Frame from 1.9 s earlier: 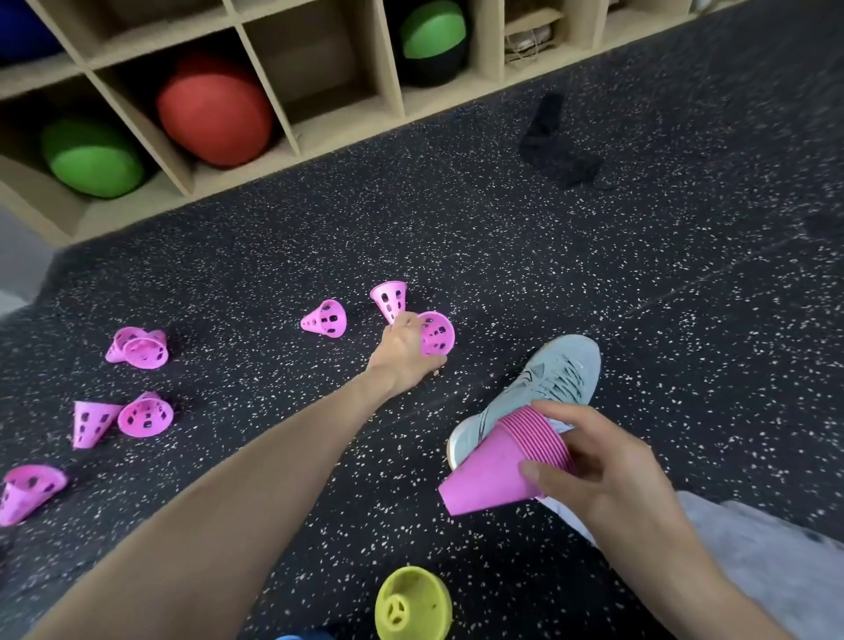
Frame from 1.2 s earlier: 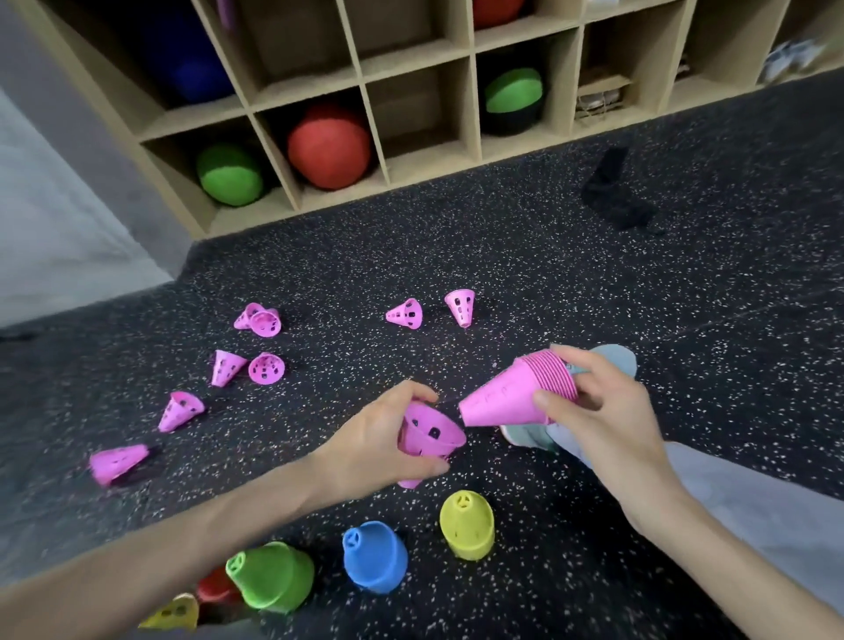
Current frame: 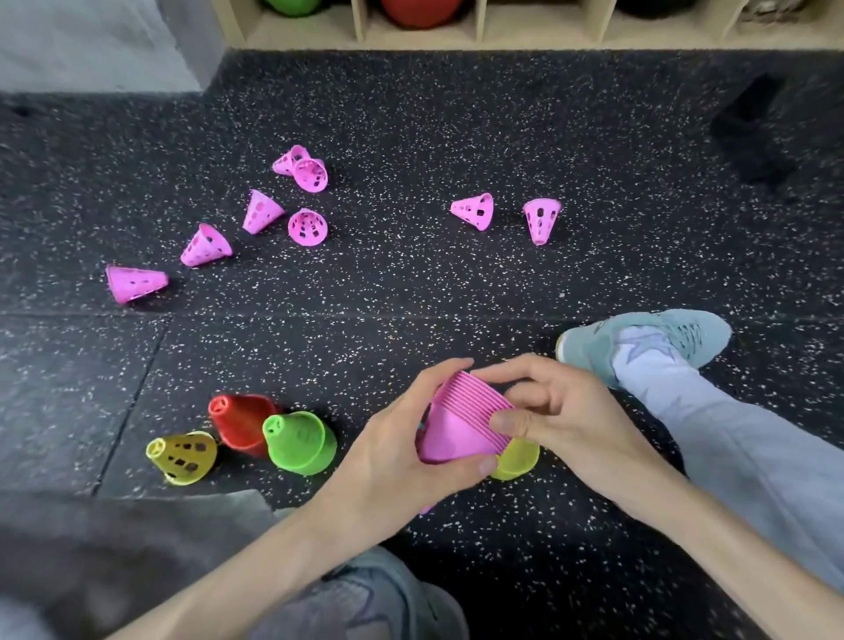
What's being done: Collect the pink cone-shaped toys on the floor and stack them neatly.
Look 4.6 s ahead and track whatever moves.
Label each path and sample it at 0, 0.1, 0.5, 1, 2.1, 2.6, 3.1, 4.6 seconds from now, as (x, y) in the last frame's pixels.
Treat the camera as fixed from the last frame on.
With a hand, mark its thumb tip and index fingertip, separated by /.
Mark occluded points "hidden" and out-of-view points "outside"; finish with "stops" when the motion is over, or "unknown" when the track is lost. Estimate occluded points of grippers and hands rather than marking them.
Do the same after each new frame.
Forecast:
stack of pink cones: (462, 425) (457, 412) (386, 379) (393, 373) (382, 374) (419, 384) (460, 353) (458, 310)
pink perforated cone: (307, 227) (307, 227) (307, 227) (307, 227) (307, 227) (307, 227) (307, 227) (360, 299)
left hand: (494, 464)/(477, 359) (487, 449)/(463, 355) (418, 401)/(379, 332) (414, 397)/(382, 333) (413, 400)/(367, 311) (433, 425)/(411, 333) (338, 316)/(330, 287) (345, 274)/(356, 269)
right hand: (486, 419)/(473, 380) (490, 385)/(469, 365) (520, 264)/(510, 254) (537, 236)/(544, 207) (402, 348)/(383, 341) (420, 406)/(439, 394) (466, 358)/(477, 354) (455, 327)/(470, 325)

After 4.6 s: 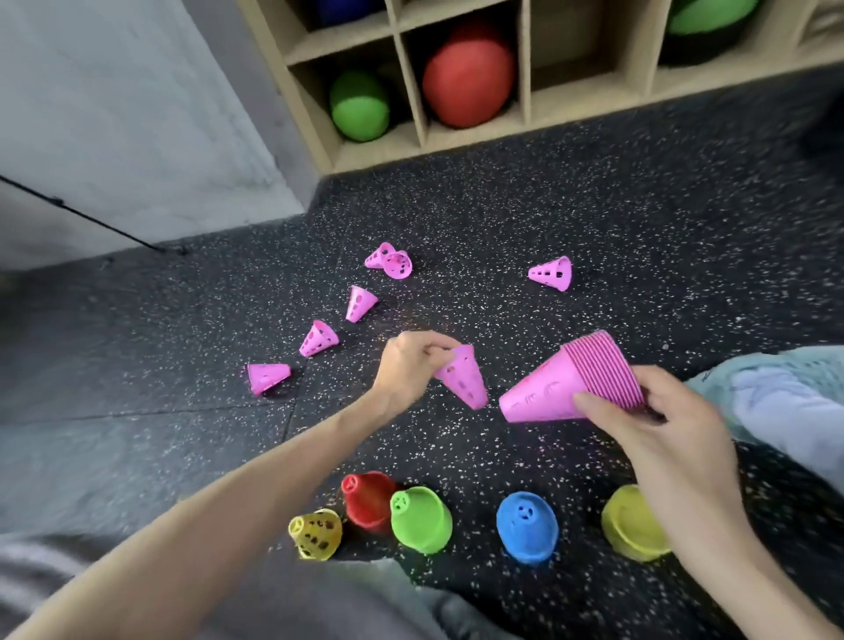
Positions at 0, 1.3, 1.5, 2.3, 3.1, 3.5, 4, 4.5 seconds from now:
stack of pink cones: (574, 383) (509, 435) (508, 441) (463, 417) (455, 407) (466, 419) (495, 437) (486, 444)
pink perforated cone: (553, 273) (553, 273) (553, 273) (553, 273) (533, 275) (502, 323) (499, 399) hidden
left hand: (448, 354)/(457, 347) (515, 452)/(486, 381) (529, 461)/(496, 380) (494, 437)/(455, 373) (480, 432)/(443, 375) (490, 441)/(454, 379) (515, 475)/(470, 382) (514, 480)/(473, 392)
right hand: (574, 399)/(588, 395) (525, 439)/(519, 439) (523, 438)/(518, 444) (537, 368)/(513, 359) (529, 298)/(536, 280) (524, 319)/(513, 299) (527, 414)/(506, 393) (493, 460)/(501, 423)

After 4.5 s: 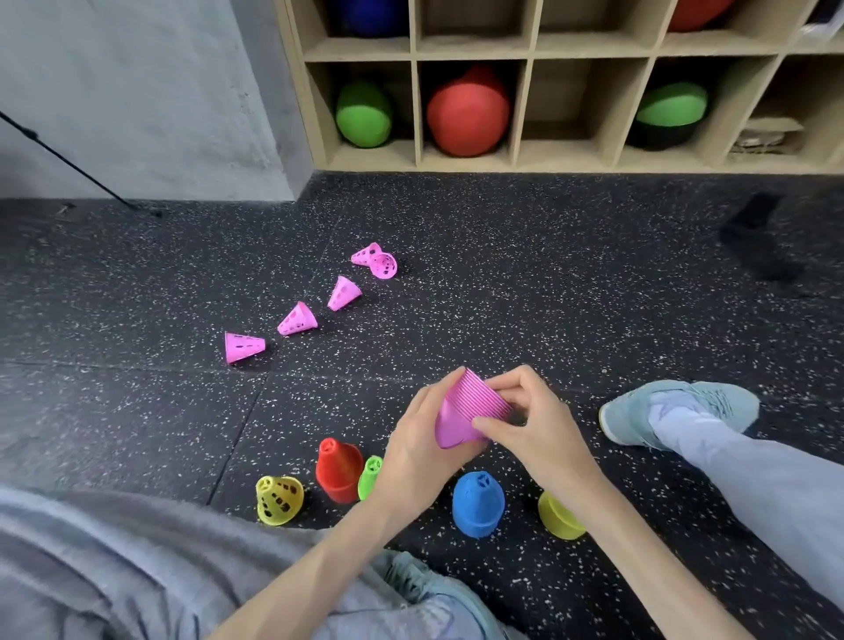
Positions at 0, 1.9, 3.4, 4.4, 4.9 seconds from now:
stack of pink cones: (468, 409) (403, 379) (430, 361) (412, 386) (408, 366)
pink perforated cone: (243, 347) (263, 350) (370, 403) hidden hidden
left hand: (486, 442)/(461, 368) (262, 350)/(261, 345) (393, 386)/(395, 383) (400, 382)/(397, 371) (363, 331)/(364, 329)
right hand: (474, 421)/(485, 391) (407, 391)/(416, 338) (421, 378)/(440, 324) (409, 408)/(427, 346) (406, 379)/(432, 339)

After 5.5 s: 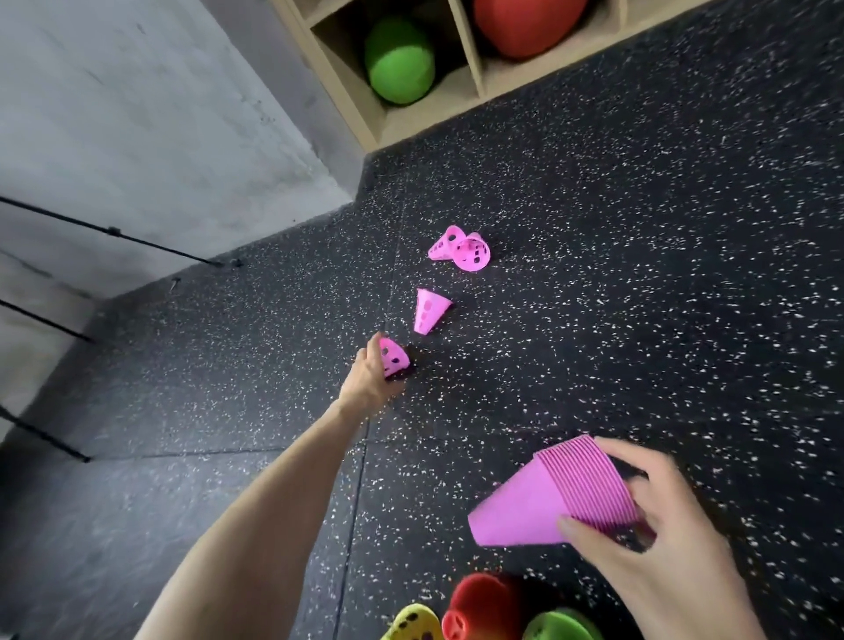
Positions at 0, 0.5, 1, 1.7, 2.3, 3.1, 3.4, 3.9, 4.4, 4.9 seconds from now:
stack of pink cones: (554, 497) (579, 490) outside outside (701, 557) (598, 288) (595, 300) (579, 329) (548, 271) (531, 233)
pink perforated cone: (392, 356) (442, 394) (552, 588) hidden hidden hidden hidden hidden hidden hidden
pink perforated cone: (430, 310) (430, 310) (430, 310) (430, 310) (430, 310) (430, 310) (430, 310) (430, 310) (455, 304) (507, 268)
left hand: (403, 388)/(378, 338) (452, 415)/(412, 385) outside/(507, 524) outside/(571, 574) (635, 591)/(593, 450) (457, 305)/(433, 283) (452, 325)/(430, 297) (451, 319)/(430, 275) (455, 316)/(446, 287) (506, 287)/(482, 251)
right hand: (546, 545)/(575, 458) (582, 529)/(620, 440) outside outside (728, 623)/outside (621, 304)/(645, 221) (605, 316)/(633, 236) (589, 342)/(607, 271) (555, 276)/(567, 216) (528, 245)/(532, 195)

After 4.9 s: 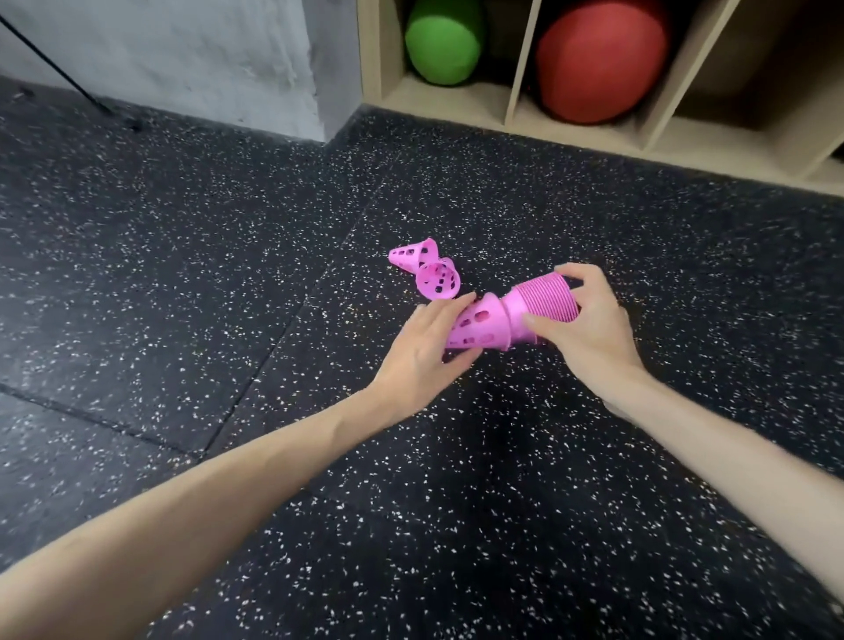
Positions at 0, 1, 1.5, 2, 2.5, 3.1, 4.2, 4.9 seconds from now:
stack of pink cones: (534, 309) (537, 333) (570, 320) (547, 341) (513, 336) (493, 308) (490, 307) (574, 324)
pink perforated cone: (438, 278) (436, 271) (469, 346) (488, 374) (483, 348) hidden hidden hidden
pink perforated cone: (414, 256) (414, 256) (414, 256) (414, 256) (414, 256) (414, 256) (421, 213) (480, 297)
left hand: (474, 349)/(467, 294) (474, 298)/(453, 282) (457, 328)/(469, 320) (494, 393)/(499, 349) (497, 368)/(480, 324) (405, 265)/(385, 235) (415, 236)/(416, 219) (469, 321)/(470, 262)
right hand: (526, 320)/(555, 267) (545, 342)/(577, 294) (575, 326)/(615, 276) (549, 353)/(577, 295) (514, 342)/(533, 294) (492, 321)/(517, 263) (492, 320)/(522, 261) (571, 334)/(630, 285)

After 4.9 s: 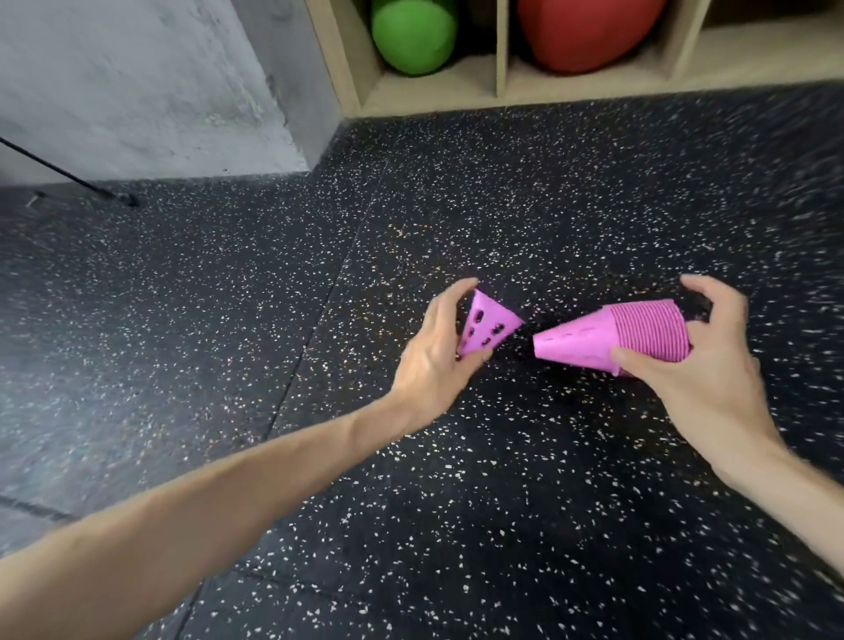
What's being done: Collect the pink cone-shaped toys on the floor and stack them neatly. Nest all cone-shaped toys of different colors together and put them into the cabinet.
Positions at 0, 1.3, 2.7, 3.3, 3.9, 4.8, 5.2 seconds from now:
stack of pink cones: (615, 337) hidden hidden hidden hidden outside outside

